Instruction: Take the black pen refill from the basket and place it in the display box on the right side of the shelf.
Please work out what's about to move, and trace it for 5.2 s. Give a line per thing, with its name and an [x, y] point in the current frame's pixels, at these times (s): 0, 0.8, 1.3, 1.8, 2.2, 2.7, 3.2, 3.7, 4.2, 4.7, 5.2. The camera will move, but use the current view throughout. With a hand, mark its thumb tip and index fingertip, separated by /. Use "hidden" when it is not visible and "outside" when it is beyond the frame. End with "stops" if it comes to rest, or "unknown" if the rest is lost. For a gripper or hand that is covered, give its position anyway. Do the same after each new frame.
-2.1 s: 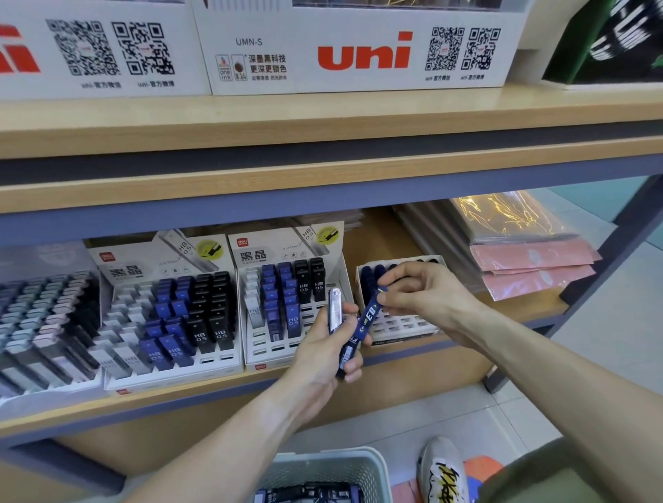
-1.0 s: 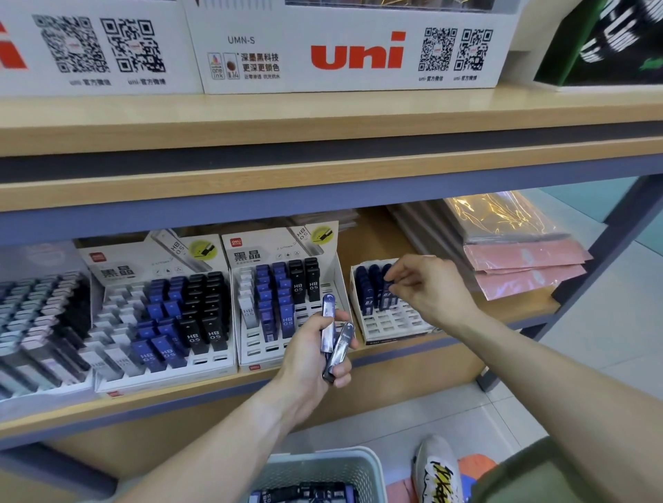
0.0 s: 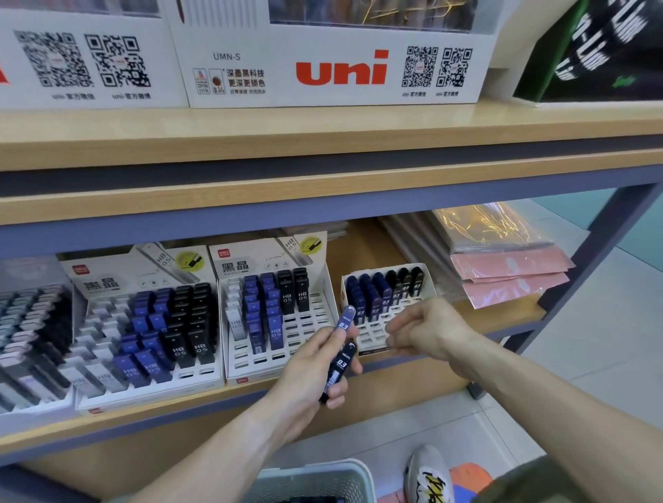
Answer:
dark blue 0.7 refill case: [343, 325] [368, 319] [399, 291] [390, 298] stops
black 0.7 refill case: [338, 369] [355, 367] [349, 359] [356, 347] [352, 344] [353, 345] [358, 340] [370, 335] [407, 287] stops
dark blue 0.7 refill case: hidden [348, 358] [341, 348] [343, 349] [338, 349] [338, 348] [340, 347] [349, 343] [347, 338] stops
left hand: [343, 330]/[360, 332] [360, 324]/[381, 340] [352, 345]/[372, 347] [358, 338]/[372, 331] [351, 338]/[364, 329] [350, 348]/[366, 341] [357, 344]/[368, 339] [366, 339]/[377, 338] [352, 335]/[376, 337] [355, 334]/[369, 334] [357, 337]/[366, 334]
right hand: [393, 344]/[392, 333] [385, 309]/[385, 296] [410, 292]/[407, 283] [404, 302]/[397, 295] [397, 307]/[387, 290] [404, 302]/[389, 283] [378, 303]/[379, 294] [379, 318]/[377, 302] [420, 288]/[413, 281] [426, 286]/[416, 280] [429, 285]/[413, 273]

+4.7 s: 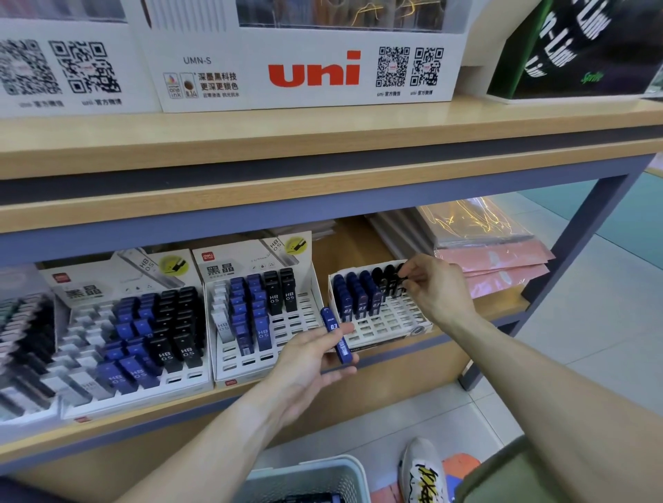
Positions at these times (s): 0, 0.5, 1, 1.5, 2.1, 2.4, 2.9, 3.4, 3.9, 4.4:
dark blue 0.7 refill case: [336, 335] [339, 335] [337, 335] [345, 328] [371, 301] [354, 307] [348, 311] stops
left hand: [342, 332]/[355, 331] [343, 335]/[352, 331] [341, 336]/[352, 331] [348, 347]/[345, 330] [341, 342]/[348, 334] [346, 352]/[348, 334] [344, 353]/[343, 334] [343, 364]/[341, 336] [305, 444]/[311, 443] outside
right hand: [411, 282]/[401, 276] [414, 281]/[398, 269] [414, 286]/[399, 274] [380, 294]/[373, 284] [378, 297]/[380, 286] [359, 307]/[354, 299] [355, 310]/[351, 302] [355, 308]/[345, 295] [318, 473]/[312, 463] outside

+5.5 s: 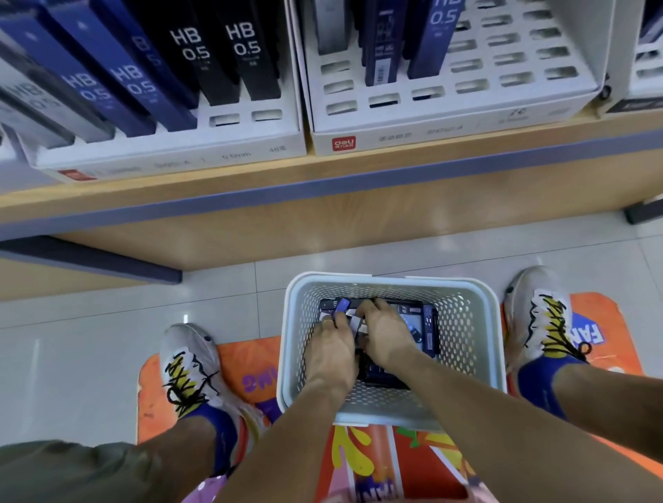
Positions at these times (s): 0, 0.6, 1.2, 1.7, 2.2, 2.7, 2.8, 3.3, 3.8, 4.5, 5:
silver HB refill case: hidden hidden [394, 314] outside hidden hidden hidden hidden outside hidden hidden
silver HB refill case: hidden hidden hidden [431, 192] hidden [366, 47] [340, 98] [283, 139] [261, 124] outside hidden
silver HB refill case: hidden hidden hidden [336, 262] [314, 108] [321, 134] [313, 167] [244, 174] [205, 190] [124, 94] [114, 109]
blue HB refill case: [342, 307] [359, 327] [362, 302] [376, 172] hidden hidden hidden hidden hidden hidden [156, 52]
left hand: [348, 352]/[336, 316] [337, 350]/[344, 316] [391, 329]/[380, 330] [506, 217]/[461, 245] unknown
right hand: [365, 337]/[360, 313] [368, 345]/[364, 328] [388, 327]/[384, 306] [649, 181]/[598, 125] unknown

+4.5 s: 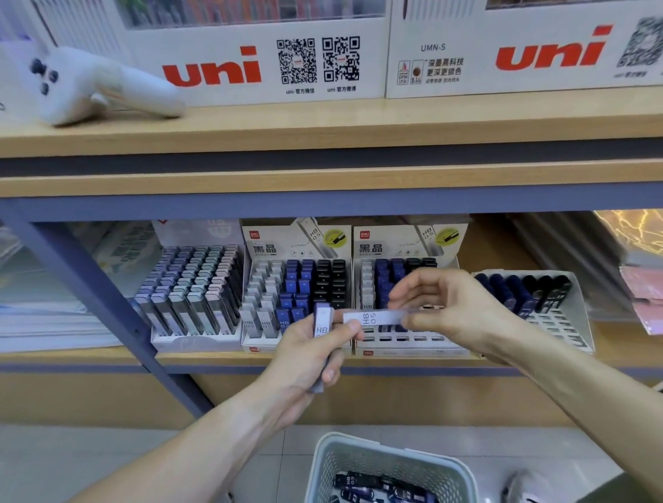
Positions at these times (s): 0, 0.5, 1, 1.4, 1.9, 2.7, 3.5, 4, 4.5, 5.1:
silver HB refill case: [321, 342] [319, 345] [332, 343] [338, 339] [368, 313] [370, 319] [370, 317] [370, 317] [370, 317] hidden
blue HB refill case: hidden [330, 335] [318, 344] [324, 346] [334, 353] [330, 347] [388, 315] [431, 306] [422, 313] [400, 315]
left hand: [357, 326]/[358, 337] [327, 309]/[347, 329] [337, 322]/[345, 328] [337, 328]/[359, 328] [343, 329]/[361, 338] [344, 344]/[331, 321] [379, 331]/[390, 332] [381, 346]/[388, 342] [376, 348]/[382, 342] [397, 334]/[390, 319]
right hand: [402, 324]/[395, 303] [383, 301]/[376, 274] [368, 313]/[359, 293] [373, 303]/[358, 291] [383, 294]/[385, 280] [376, 303]/[373, 297] [403, 293]/[403, 281] [439, 292]/[445, 279] [430, 301]/[433, 291] [405, 306]/[410, 293]

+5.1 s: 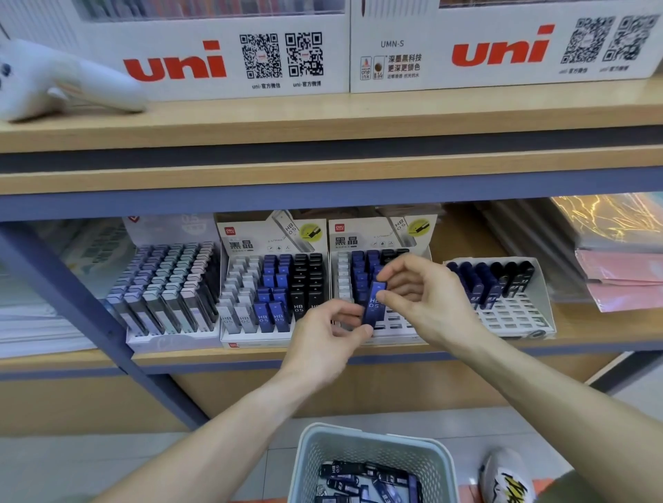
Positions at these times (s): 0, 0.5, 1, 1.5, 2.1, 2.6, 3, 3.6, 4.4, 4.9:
blue HB refill case: [374, 304] [351, 314] [346, 313] [346, 314] [344, 314] [343, 314] [344, 315] [348, 314] [370, 308] [365, 309]
blue HB refill case: [362, 304] [362, 304] [359, 299] [364, 295] [366, 290] [362, 300] [362, 301] [362, 303] hidden hidden
left hand: [371, 322]/[364, 308] [352, 321]/[348, 324] [347, 320]/[343, 323] [349, 319]/[345, 322] [346, 320]/[342, 323] [343, 319]/[340, 321] [344, 321]/[340, 322] [351, 319]/[348, 321] [353, 337]/[353, 321] [356, 347]/[356, 317]
right hand: [378, 294]/[382, 282] [377, 285]/[370, 274] [359, 286]/[352, 273] [360, 279]/[377, 271] [360, 278]/[371, 274] [371, 283]/[364, 273] [371, 286]/[366, 278] [372, 278]/[363, 271] [374, 299]/[378, 289] [369, 298]/[371, 287]

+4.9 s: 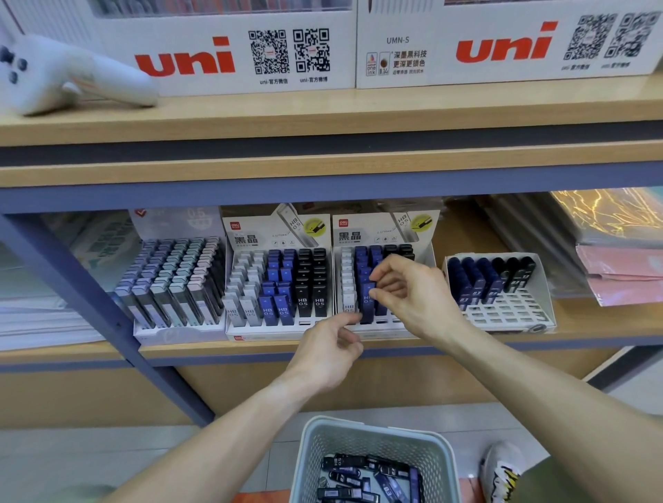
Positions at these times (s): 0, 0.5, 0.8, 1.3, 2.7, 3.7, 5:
bunch of dark refill cases: hidden hidden hidden hidden outside outside [360, 478]
left hand: [360, 339]/[360, 310] [361, 339]/[358, 312] [361, 341]/[363, 330] [345, 480]/[351, 439] outside/[354, 491] outside [375, 474]/[357, 484]
right hand: [372, 292]/[374, 281] [378, 300]/[370, 286] [373, 332]/[379, 319] [403, 499]/[392, 463] outside outside [383, 483]/[383, 477]

